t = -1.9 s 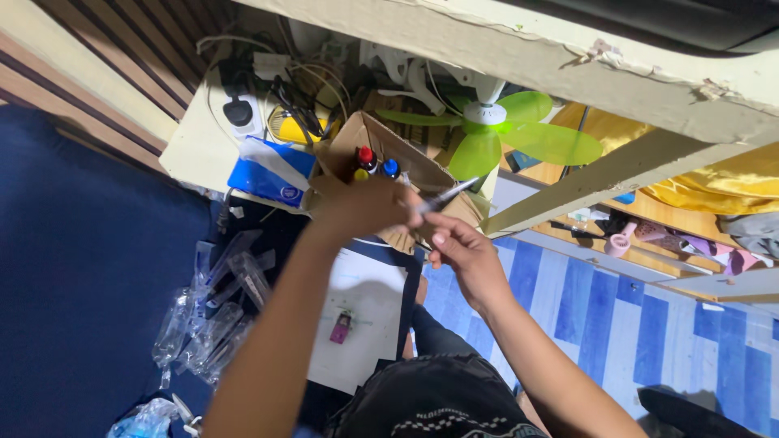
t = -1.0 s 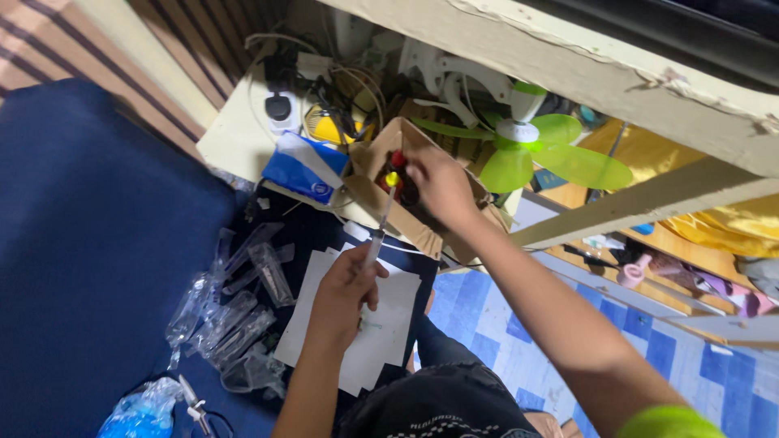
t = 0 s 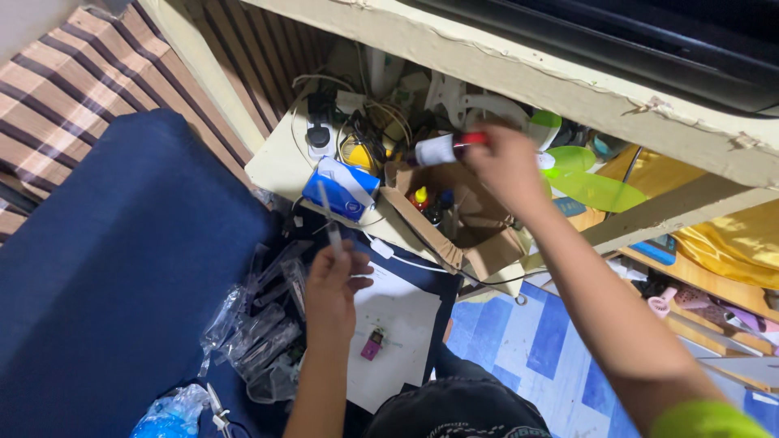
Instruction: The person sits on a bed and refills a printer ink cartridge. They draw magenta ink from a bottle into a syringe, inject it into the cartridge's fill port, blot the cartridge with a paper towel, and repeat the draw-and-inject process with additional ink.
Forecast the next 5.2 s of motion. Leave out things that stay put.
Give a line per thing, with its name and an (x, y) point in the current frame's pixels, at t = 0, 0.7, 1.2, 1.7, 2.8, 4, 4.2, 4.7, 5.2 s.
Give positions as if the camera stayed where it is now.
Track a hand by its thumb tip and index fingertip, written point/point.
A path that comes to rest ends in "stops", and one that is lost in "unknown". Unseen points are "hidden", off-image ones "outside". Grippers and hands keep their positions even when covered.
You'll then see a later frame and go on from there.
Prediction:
clear syringe with needle: (335, 238) (344, 220) (370, 232) (405, 238) (398, 230) (389, 224) (389, 223) (395, 221) (404, 220)
magenta ink bottle: (438, 150) (442, 210) (411, 257) (423, 267) (432, 257) (420, 248) (422, 243) (424, 246) (431, 247)
red bottle cap: (475, 141) (485, 228) (450, 233) (446, 252) (457, 242) (455, 222) (471, 205) (480, 217) hidden
clear needle cover: (325, 198) (331, 177) (351, 197) (396, 194) (389, 193) (378, 190) (378, 189) (385, 186) (394, 184)
left hand: (344, 256)/(349, 247) (354, 238)/(358, 229) (378, 245)/(396, 239) (407, 255)/(427, 254) (399, 241)/(411, 248) (392, 234)/(405, 238) (390, 236)/(406, 237) (394, 233)/(417, 233) (403, 232)/(428, 233)
right hand: (479, 151)/(478, 137) (491, 221)/(477, 216) (434, 237)/(442, 229) (442, 262)/(447, 228) (452, 235)/(460, 218) (456, 234)/(454, 210) (474, 217)/(463, 193) (499, 214)/(484, 194) (470, 238)/(462, 234)

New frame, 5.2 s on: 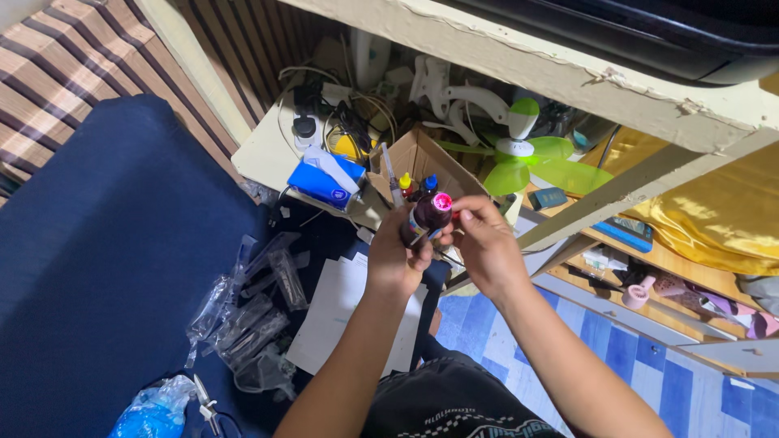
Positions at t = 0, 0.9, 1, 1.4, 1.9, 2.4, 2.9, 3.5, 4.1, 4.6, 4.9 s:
clear syringe with needle: (398, 197) (404, 201) (405, 202) (420, 201) (421, 215) (446, 246) (448, 254) (411, 250) (403, 209) (413, 209) (414, 210)
magenta ink bottle: (426, 219) (430, 223) (434, 224) (455, 226) (479, 209) (485, 203) (483, 206) (509, 196) (463, 239) (460, 245) (459, 245)
red bottle cap: hidden hidden hidden (457, 205) (482, 184) (476, 177) (473, 178) (503, 169) (461, 213) (457, 218) (456, 218)
clear needle cover: (387, 161) (394, 166) (396, 166) (414, 162) (442, 179) hidden hidden hidden hidden hidden hidden
left hand: (397, 209)/(421, 209) (408, 214)/(428, 213) (409, 215)/(429, 213) (422, 225)/(439, 216) (421, 234)/(419, 236) (445, 260)/(449, 264) (447, 270)/(453, 277) (402, 269)/(412, 254) (380, 203)/(383, 181) (398, 204)/(399, 185) (398, 206)/(402, 187)
right hand: (463, 213)/(455, 209) (429, 254)/(442, 190) (424, 253)/(442, 187) (422, 246)/(455, 186) (451, 235)/(476, 169) (467, 228)/(469, 160) (465, 233)/(465, 168) (490, 225)/(493, 154) (453, 265)/(449, 199) (450, 270)/(445, 204) (449, 268)/(444, 204)

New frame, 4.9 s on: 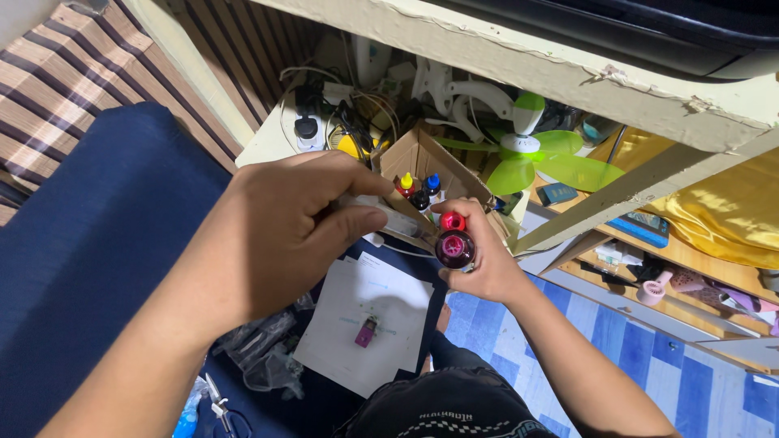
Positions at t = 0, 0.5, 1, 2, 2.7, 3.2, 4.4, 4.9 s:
clear syringe with needle: (397, 220) (407, 213) (408, 216) (386, 208) (388, 209) (385, 210) (388, 210) (402, 193)
magenta ink bottle: (455, 249) (448, 251) (449, 247) (456, 234) (455, 237) (454, 238) (456, 240) (464, 235)
left hand: (379, 217)/(385, 197) (402, 210)/(404, 186) (406, 203)/(408, 185) (367, 198)/(370, 187) (369, 196)/(369, 186) (363, 194)/(370, 184) (364, 191)/(374, 183) (391, 162)/(391, 164)
right hand: (446, 273)/(439, 208) (442, 275)/(433, 213) (451, 276)/(429, 213) (470, 265)/(437, 212) (473, 266)/(436, 214) stops

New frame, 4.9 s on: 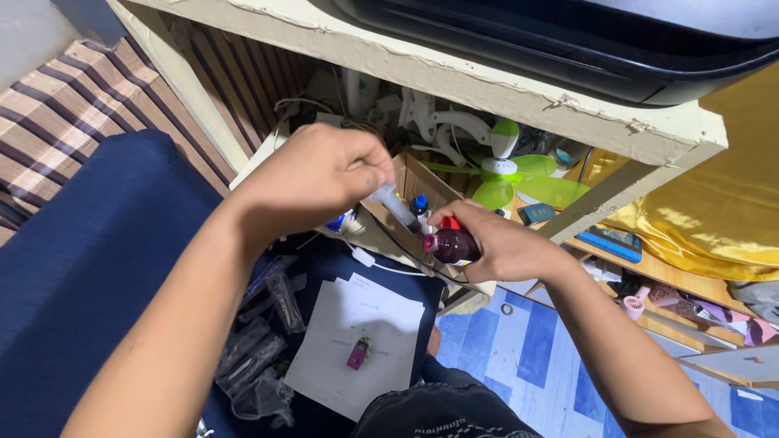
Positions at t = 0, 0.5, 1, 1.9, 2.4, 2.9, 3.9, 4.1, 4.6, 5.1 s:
clear syringe with needle: (396, 206) (407, 190) (408, 180) (361, 136) (342, 184) (362, 194) (361, 193) (363, 200) (367, 197) (374, 198)
magenta ink bottle: (454, 246) (463, 240) (463, 236) (474, 224) (461, 213) (405, 224) (398, 229) (398, 233) (401, 235) (405, 242)
red bottle cap: (450, 224) (456, 218) (455, 213) (461, 200) (449, 184) (413, 196) (437, 189) (463, 172) (435, 200) (419, 223)
left hand: (385, 178)/(385, 179) (397, 150)/(390, 154) (409, 134)/(378, 145) (316, 107)/(322, 102) (335, 220)/(336, 213) (369, 220)/(372, 209) (366, 217)/(366, 211) (368, 223)/(367, 219) (372, 221)/(371, 217) (377, 224)/(379, 220)
right hand: (468, 274)/(433, 223) (476, 271)/(438, 221) (472, 270)/(437, 218) (473, 262)/(446, 197) (441, 245)/(437, 168) (377, 244)/(409, 180) (451, 207)/(429, 168) (488, 191)/(455, 152) (431, 217)/(421, 180) (427, 239)/(417, 213)

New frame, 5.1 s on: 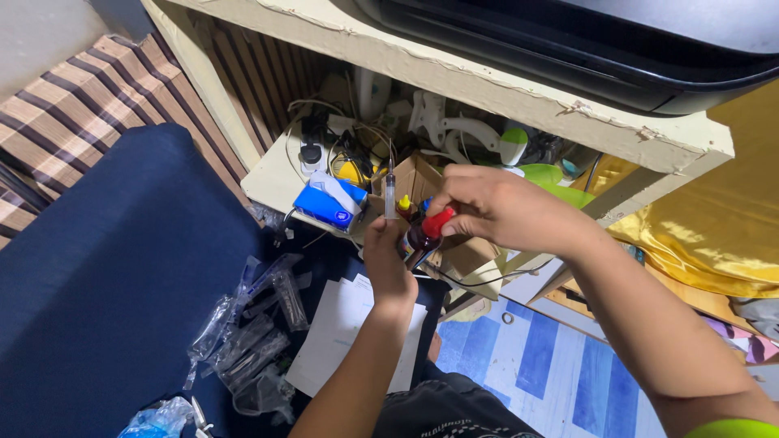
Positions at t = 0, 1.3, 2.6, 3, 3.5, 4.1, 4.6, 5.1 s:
clear syringe with needle: (389, 201) (396, 203) (389, 203) (389, 203) (387, 202) (355, 205) (306, 279) (286, 351)
magenta ink bottle: (420, 242) (421, 244) (412, 242) (412, 243) (414, 240) (419, 207) (415, 203) (412, 214)
red bottle cap: (438, 221) (437, 218) (431, 215) (428, 215) (429, 210) (447, 177) (416, 190) (413, 200)
left hand: (391, 225)/(393, 222) (397, 227)/(396, 224) (391, 225)/(388, 221) (391, 228)/(390, 223) (390, 223)/(388, 219) (366, 220)/(368, 217) (311, 300)/(316, 295) (291, 372)/(293, 368)
right hand: (445, 237)/(436, 212) (440, 238)/(432, 213) (427, 239)/(419, 196) (429, 237)/(417, 205) (423, 227)/(415, 206) (431, 190)/(441, 179) (418, 187)/(419, 182) (438, 186)/(425, 198)

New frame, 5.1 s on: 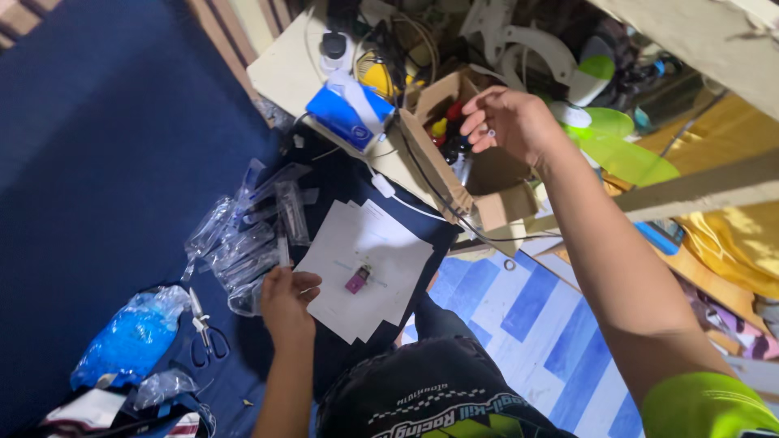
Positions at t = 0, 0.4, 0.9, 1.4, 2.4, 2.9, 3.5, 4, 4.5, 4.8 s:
clear syringe with needle: (284, 249) (309, 251) (311, 272) (326, 294) (314, 260) (305, 253) (374, 269) (367, 257) (365, 254) (377, 257)
black ink cartridge with magenta top: (358, 280) (358, 280) (358, 280) (358, 280) (366, 286) (391, 266) (368, 295) (361, 294) (364, 295) (374, 299)
crumpled ink-stained paper towel: hidden hidden hidden hidden (378, 261) (378, 261) (378, 261) (378, 261) (371, 310) (389, 320)
clear needle cover: (491, 131) (506, 179) hidden hidden hidden hidden hidden hidden hidden hidden
left hand: (286, 271)/(289, 267) (306, 270)/(313, 265) (310, 291)/(316, 287) (320, 314)/(323, 313) (300, 274)/(305, 273) (292, 266)/(297, 266) (356, 272)/(368, 275) (356, 281)/(367, 270) (354, 269)/(364, 268) (361, 271)/(377, 270)
right hand: (491, 98)/(471, 110) (504, 171)/(490, 145) (517, 247)/(524, 239) (537, 212)/(538, 206) (376, 285)/(368, 276) (404, 270)/(403, 258) (379, 291)/(377, 286) (398, 290)/(396, 282) (376, 302)/(384, 301) (399, 314)/(405, 311)

